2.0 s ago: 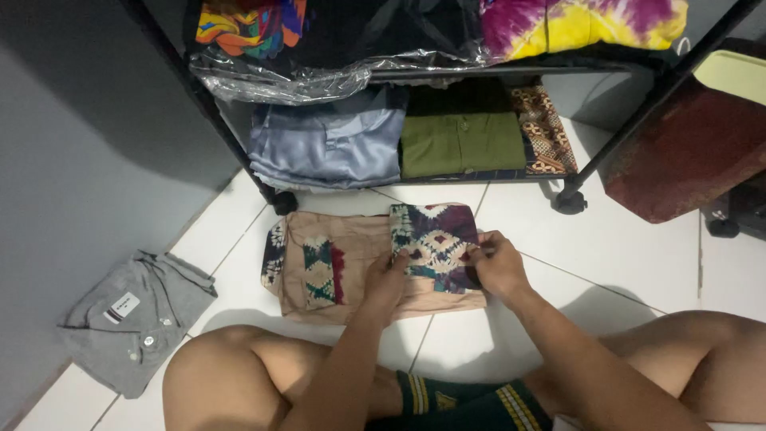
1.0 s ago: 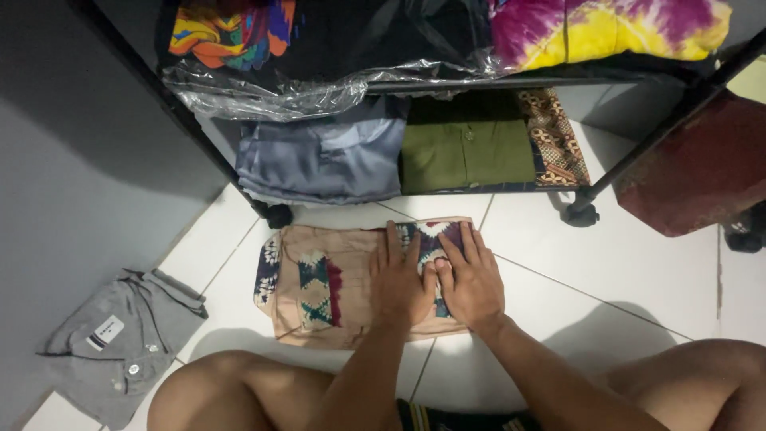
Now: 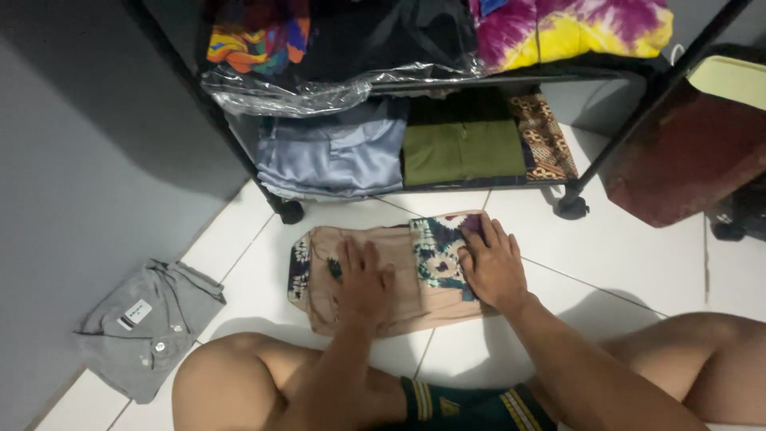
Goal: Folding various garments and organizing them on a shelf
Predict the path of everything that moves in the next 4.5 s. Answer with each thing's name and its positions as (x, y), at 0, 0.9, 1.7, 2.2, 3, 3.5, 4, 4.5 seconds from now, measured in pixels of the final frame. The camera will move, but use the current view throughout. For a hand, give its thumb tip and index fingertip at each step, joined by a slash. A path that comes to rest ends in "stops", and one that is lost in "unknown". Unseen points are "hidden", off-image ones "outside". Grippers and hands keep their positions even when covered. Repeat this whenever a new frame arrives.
left hand: (392, 266)/(370, 246) (411, 269)/(394, 239) stops
right hand: (459, 250)/(461, 232) (421, 263)/(438, 232) (419, 266)/(444, 222) (435, 260)/(445, 227) (425, 263)/(434, 232) stops

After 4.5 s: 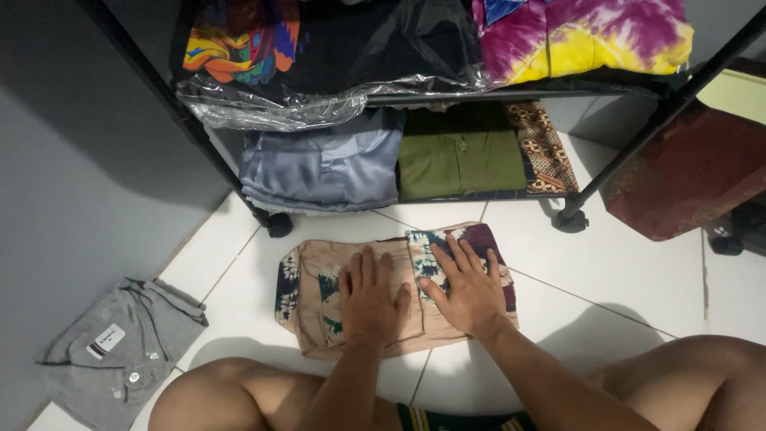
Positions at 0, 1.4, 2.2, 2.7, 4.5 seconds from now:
left hand: (407, 286)/(387, 256) (408, 289)/(389, 258) (407, 290)/(389, 259) (411, 303)/(391, 267) (549, 106)/(553, 94)
right hand: (421, 280)/(432, 248) (421, 284)/(431, 251) (422, 287)/(435, 253) (427, 298)/(438, 264) (428, 293)/(442, 261)

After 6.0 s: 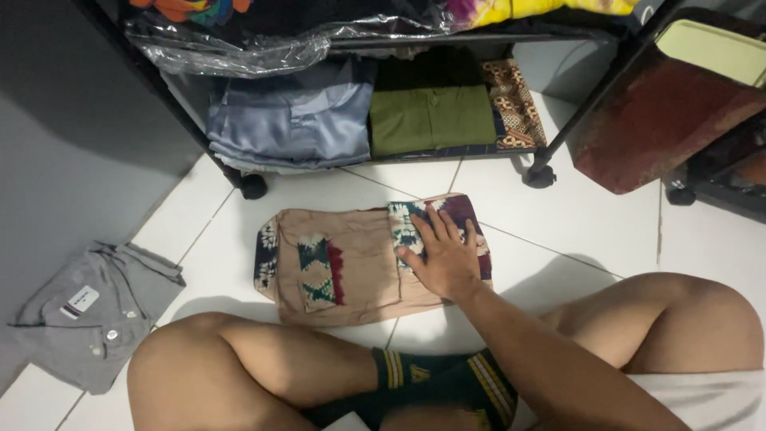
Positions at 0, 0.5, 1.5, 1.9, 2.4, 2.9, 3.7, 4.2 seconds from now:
left hand: (570, 392)/(536, 373) (376, 238)/(368, 210) stops

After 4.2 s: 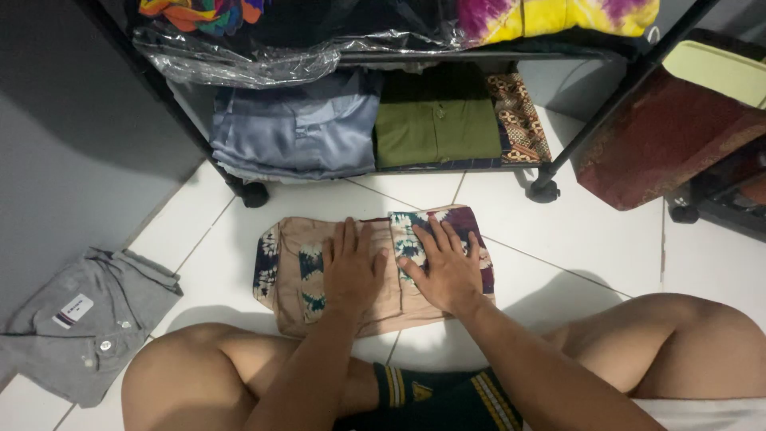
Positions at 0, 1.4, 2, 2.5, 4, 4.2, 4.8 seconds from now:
left hand: (386, 250)/(368, 225) (394, 255)/(368, 226) (392, 257)/(370, 223) (426, 282)/(414, 239) (351, 238)/(349, 239) (345, 239)/(343, 238) (352, 254)/(339, 264)
right hand: (398, 260)/(414, 230) (393, 274)/(413, 228) (403, 256)/(419, 228) (443, 244)/(473, 238) (359, 245)/(368, 205) (360, 264)/(363, 229) (360, 278)/(358, 239)

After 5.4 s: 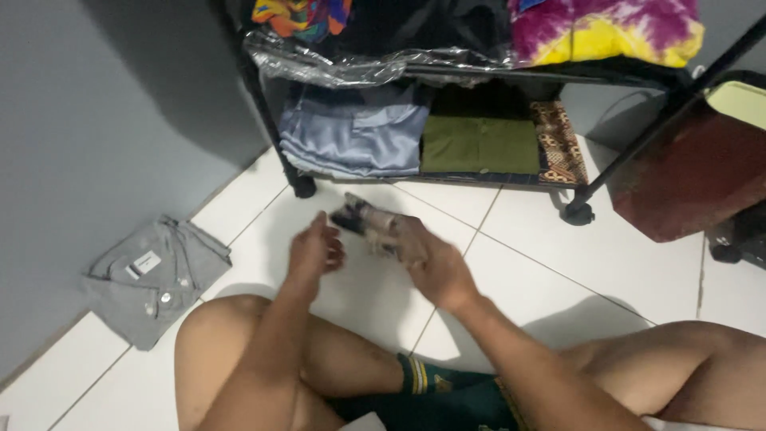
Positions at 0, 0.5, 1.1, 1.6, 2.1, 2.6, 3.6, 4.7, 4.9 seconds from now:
tan shirt with patterned trim: (377, 230) (289, 198) (215, 234) (212, 234) (217, 225) (240, 231) stops
gray buttoned shirt: (158, 278) (147, 276) (97, 301) (101, 297) (135, 282) stops
pink, yellow and blue tie-dye shirt: (606, 31) (606, 31) (606, 31) (606, 31) (606, 31) (606, 31) (606, 31) (602, 52) (581, 108)
left hand: (323, 214)/(337, 233) (227, 268)/(208, 238) (213, 300)/(160, 262) (220, 296)/(184, 263) (230, 275)/(191, 253) (230, 247)/(211, 247) (450, 280)/(442, 279) (508, 4)/(621, 9) (491, 61)/(595, 59)
right hand: (405, 259)/(403, 221) (279, 190)/(296, 162) (201, 212)/(235, 207) (200, 212)/(206, 180) (200, 250)/(190, 219) (363, 271)/(354, 258) (568, 85)/(599, 22) (603, 111)/(622, 55) (586, 155)/(597, 114)

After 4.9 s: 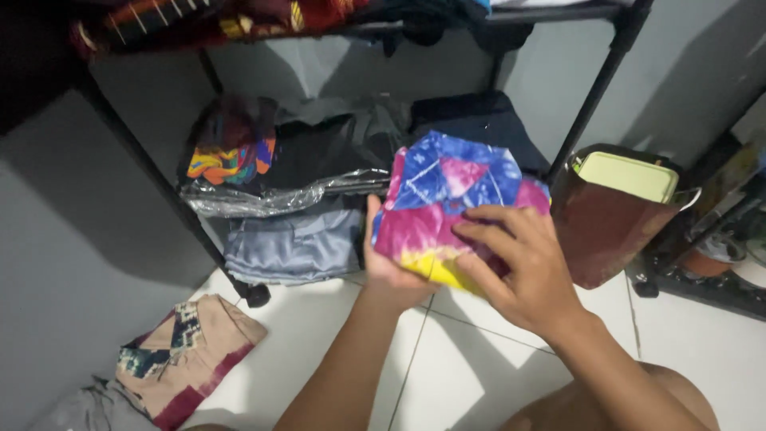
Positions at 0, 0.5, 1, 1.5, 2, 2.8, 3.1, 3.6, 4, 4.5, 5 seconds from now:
pink, yellow and blue tie-dye shirt: (461, 210) (399, 375) (409, 366) (413, 360) (413, 357) (416, 355) (410, 353) (406, 351) (407, 354) (391, 348) (338, 367)
left hand: (370, 196)/(442, 188) (302, 321)/(376, 316) (360, 342)/(369, 348) (385, 364)/(379, 340) (386, 360)/(378, 340) (382, 361)/(374, 343) (402, 370)/(383, 325) (419, 397)/(410, 336) (413, 375)/(406, 335) (333, 357)/(337, 346) (288, 375)/(214, 409)
right hand: (455, 260)/(455, 226) (413, 334)/(415, 331) (418, 334)/(432, 328) (432, 330)/(445, 329) (434, 324)/(433, 332) (430, 324)/(431, 333) (422, 322)/(416, 334) (438, 301)/(431, 324) (446, 300)/(442, 334) (411, 330)/(411, 336) (403, 347)/(404, 327)

